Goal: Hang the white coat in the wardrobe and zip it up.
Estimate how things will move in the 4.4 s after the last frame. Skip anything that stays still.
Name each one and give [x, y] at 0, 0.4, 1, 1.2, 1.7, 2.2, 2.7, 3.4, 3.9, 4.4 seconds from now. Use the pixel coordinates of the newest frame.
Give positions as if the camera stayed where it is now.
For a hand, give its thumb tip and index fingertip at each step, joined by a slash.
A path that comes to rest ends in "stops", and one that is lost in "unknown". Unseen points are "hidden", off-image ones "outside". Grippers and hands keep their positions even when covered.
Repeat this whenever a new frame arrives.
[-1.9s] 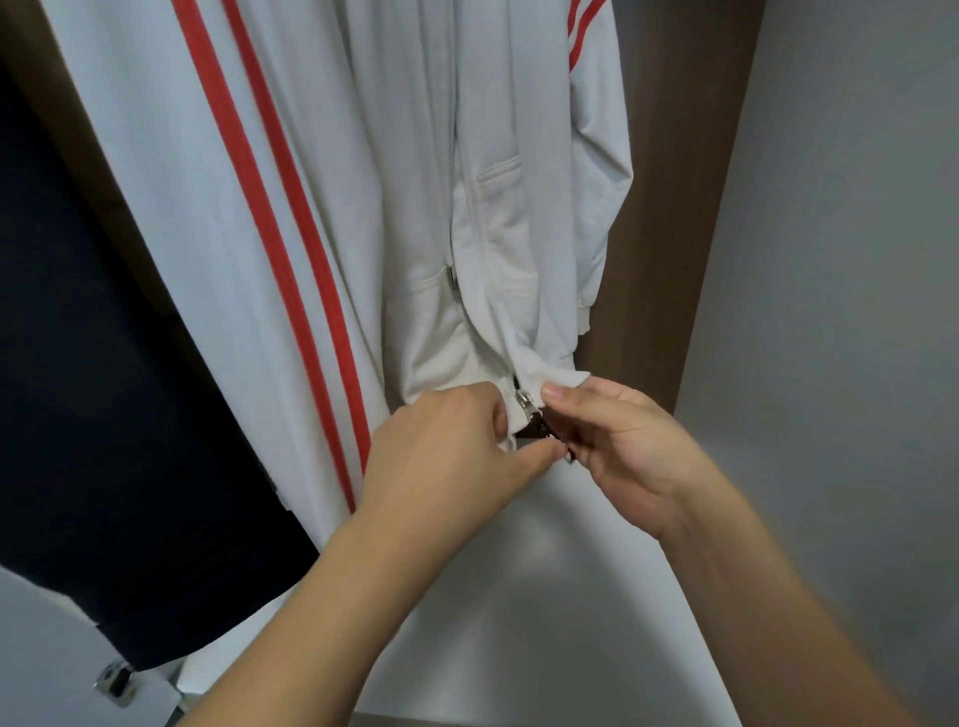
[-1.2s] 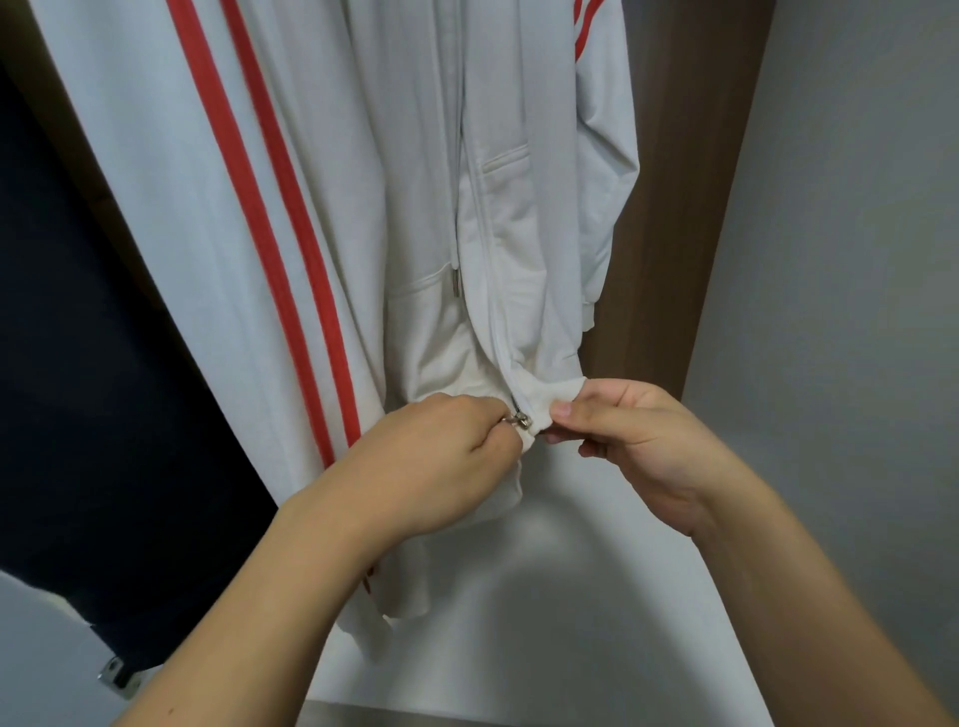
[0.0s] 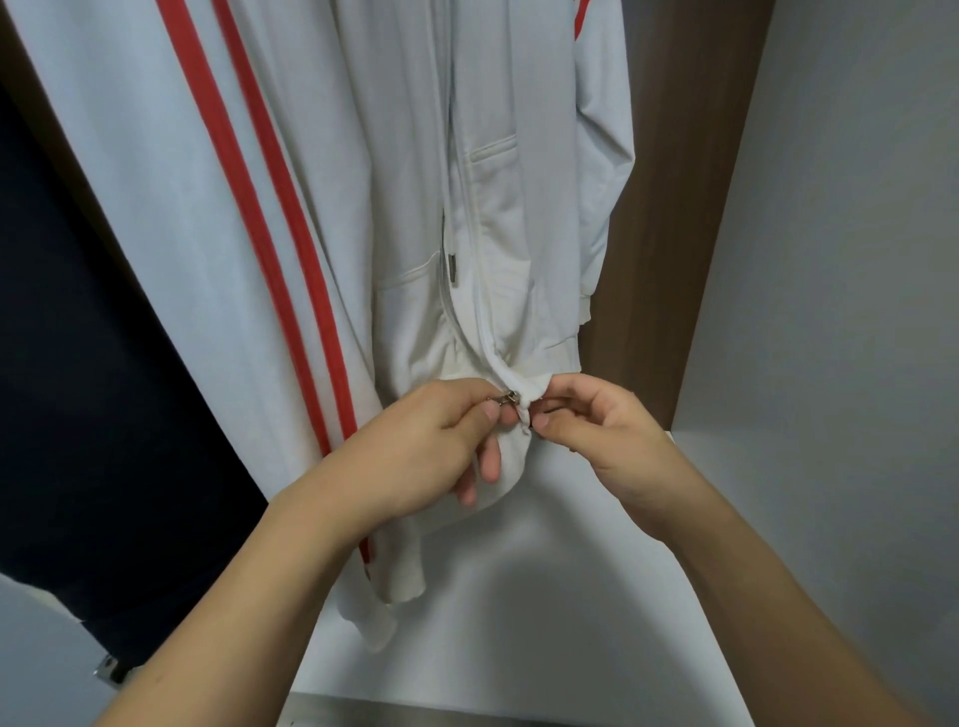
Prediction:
white hooded coat with red stripes: [397, 195] [398, 196] [397, 193] [403, 201] [396, 170] outside [353, 8] outside hidden hidden
left hand: [496, 403]/[512, 430] [500, 395]/[503, 427] [464, 394]/[461, 410] [502, 401]/[491, 422] [495, 325]/[490, 329] [501, 111]/[495, 123] outside outside unknown
right hand: [535, 423]/[516, 400] [514, 426]/[515, 420] [543, 434]/[556, 445] [538, 450]/[567, 410] [582, 419]/[611, 448] [544, 342]/[559, 372] [510, 154]/[533, 162] outside unknown

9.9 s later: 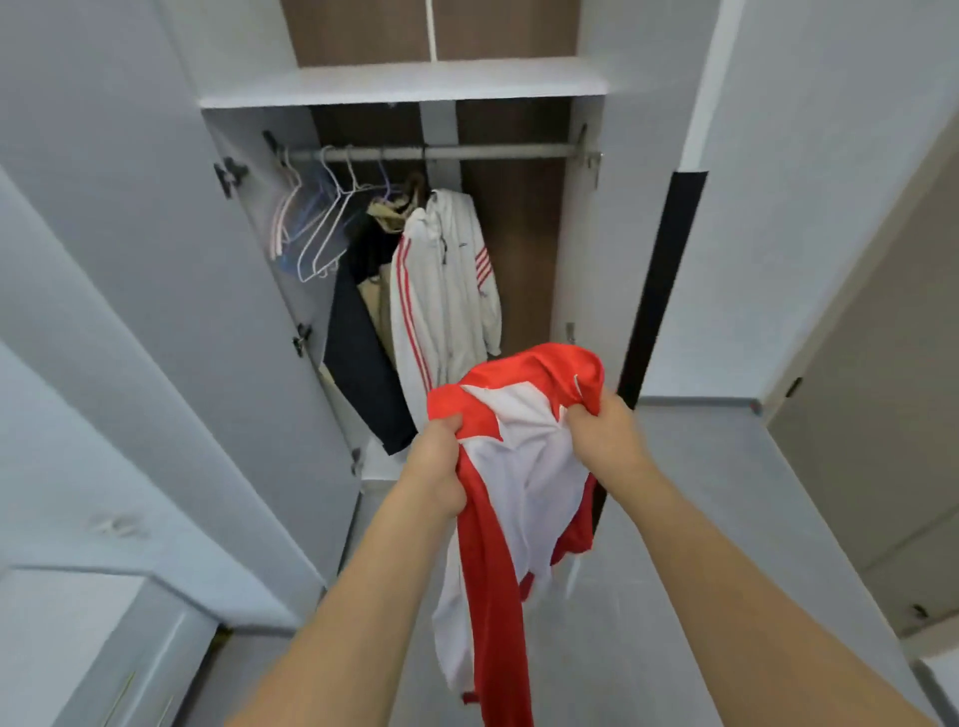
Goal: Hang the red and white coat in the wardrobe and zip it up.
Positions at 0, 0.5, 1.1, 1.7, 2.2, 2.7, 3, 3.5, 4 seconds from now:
red and white coat: [512, 487] [402, 363] [425, 276] [408, 264] [418, 302] [459, 314] [466, 299] [434, 262] [441, 283]
peach plastic hanger: [345, 217] [345, 217] [345, 217] [356, 188] [318, 185] [360, 185] [376, 192] [386, 192] [394, 162]
left hand: [465, 418]/[481, 421] [357, 316]/[368, 328] [326, 253]/[327, 256] [348, 206]/[350, 221] [293, 202]/[296, 217] [323, 204]/[328, 226] [339, 205]/[343, 230] [364, 198]/[378, 214] [393, 261]/[383, 262]
right hand: [577, 407]/[565, 411] [460, 270]/[456, 268] [404, 174]/[400, 194] [424, 173]/[419, 181] [431, 204]/[425, 209] [447, 205]/[451, 222] [453, 184]/[453, 200] [413, 141]/[410, 153] [428, 122]/[432, 112]

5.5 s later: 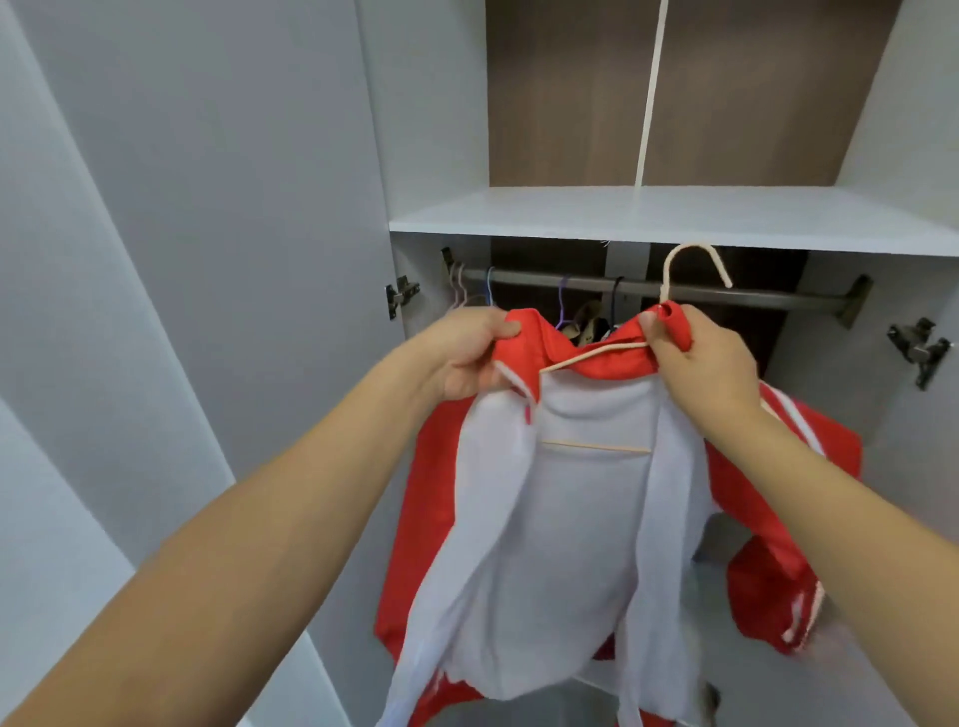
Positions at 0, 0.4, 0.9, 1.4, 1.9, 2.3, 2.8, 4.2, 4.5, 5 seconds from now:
red and white coat: [577, 517] [548, 467] [581, 451] [614, 431] [644, 502] [606, 558] [620, 575] [618, 609] [617, 622] [623, 588]
peach plastic hanger: [637, 360] [636, 231] [622, 205] [728, 188] [728, 242] [654, 366] [631, 367] [631, 436] [605, 425] [615, 423]
left hand: [512, 335]/[524, 333] [553, 245]/[556, 237] [615, 440]/[583, 416] [574, 444]/[568, 446] [456, 471]/[465, 478] [529, 389]/[534, 390] [551, 422]/[555, 421] [515, 499]/[522, 501] [536, 494]/[542, 485] [523, 460]/[526, 479]
right hand: [648, 312]/[652, 333] [555, 333]/[591, 303] [592, 263]/[588, 303] [683, 247]/[691, 294] [694, 319]/[718, 286] [639, 434]/[624, 432] [612, 437]/[626, 460] [595, 535]/[603, 488] [583, 504]/[613, 521] [600, 480]/[602, 494]

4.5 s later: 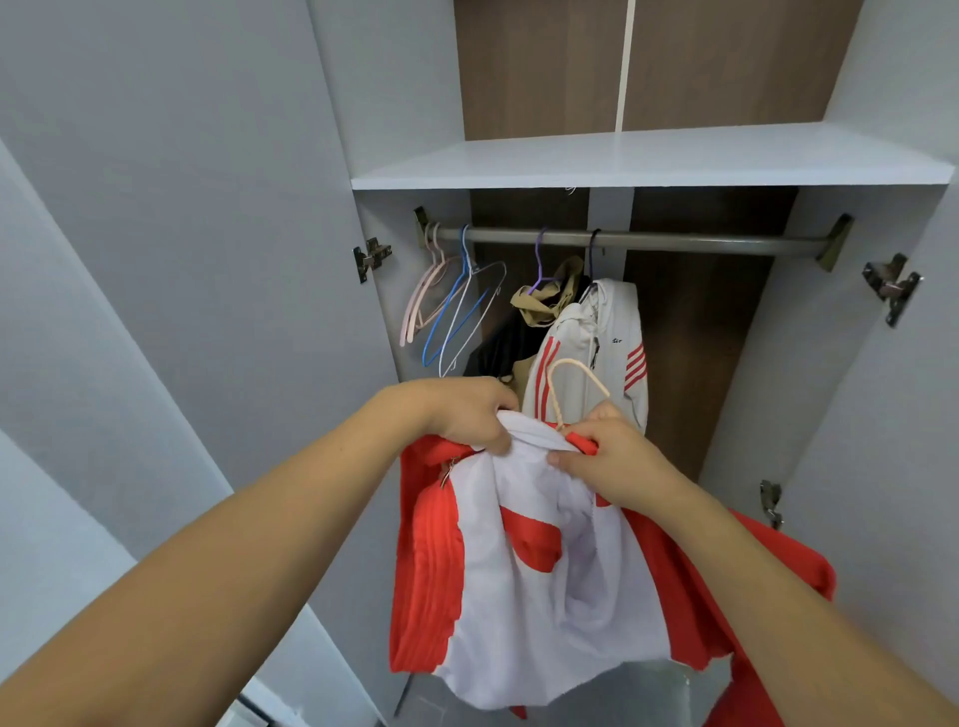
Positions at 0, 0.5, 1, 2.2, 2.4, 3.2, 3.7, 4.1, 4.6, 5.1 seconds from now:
red and white coat: [577, 562] [586, 531] [591, 541] [586, 530] [584, 528] [594, 492] [593, 516] [601, 530] [610, 547] [615, 551]
peach plastic hanger: [566, 375] [578, 373] [598, 383] [618, 364] [614, 369] [650, 345] [635, 354] [628, 363] [632, 374] [618, 383]
left hand: [498, 446]/[506, 436] [489, 414]/[495, 433] [511, 417]/[527, 413] [446, 415]/[483, 420] [523, 399]/[511, 403] [568, 367]/[569, 374] [526, 404]/[527, 383] [513, 380]/[517, 393] [558, 424]/[566, 395] [565, 400]/[574, 400]
right hand: [546, 454]/[575, 468] [563, 430]/[565, 443] [577, 440]/[582, 447] [602, 412]/[588, 417] [600, 416]/[584, 419] [603, 409]/[598, 369] [618, 399]/[605, 417] [620, 406]/[611, 421] [623, 422]/[607, 420] [607, 430]/[594, 436]

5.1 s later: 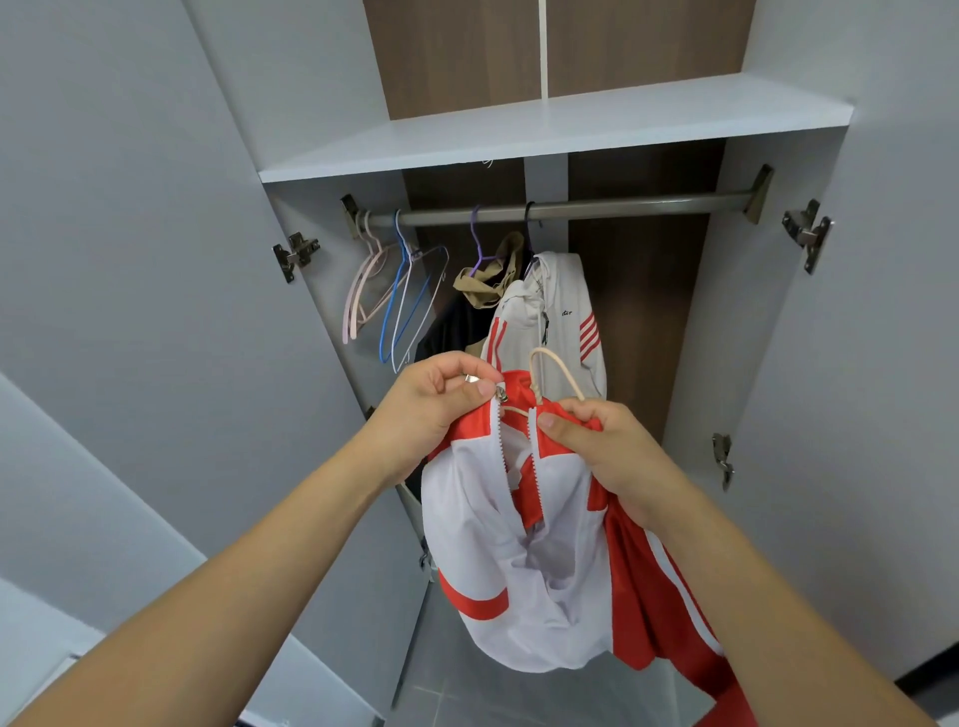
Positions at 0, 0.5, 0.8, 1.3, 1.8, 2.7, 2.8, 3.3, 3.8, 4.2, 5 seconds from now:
red and white coat: [554, 532] [552, 549] [551, 549] [551, 538] [550, 539] [544, 529] [545, 529] [530, 524] [546, 534] [534, 525] [561, 490]
peach plastic hanger: [545, 361] [528, 364] [527, 365] [526, 360] [529, 361] [541, 351] [549, 346] [537, 344] [551, 333] [534, 342] [537, 303]
left hand: [492, 386]/[500, 385] [506, 397]/[509, 402] [503, 400]/[507, 403] [505, 399]/[507, 403] [511, 395]/[516, 401] [508, 398]/[509, 408] [507, 398]/[503, 407] [485, 395]/[482, 413] [498, 421]/[499, 433] [485, 413]/[489, 418] [544, 442]/[513, 450]
right hand: [538, 411]/[528, 418] [525, 421]/[510, 431] [524, 421]/[509, 431] [522, 411]/[510, 425] [525, 415]/[510, 426] [535, 408]/[522, 409] [539, 402]/[527, 401] [529, 388]/[514, 388] [532, 371]/[523, 381] [524, 380]/[511, 388] [529, 344]/[523, 352]

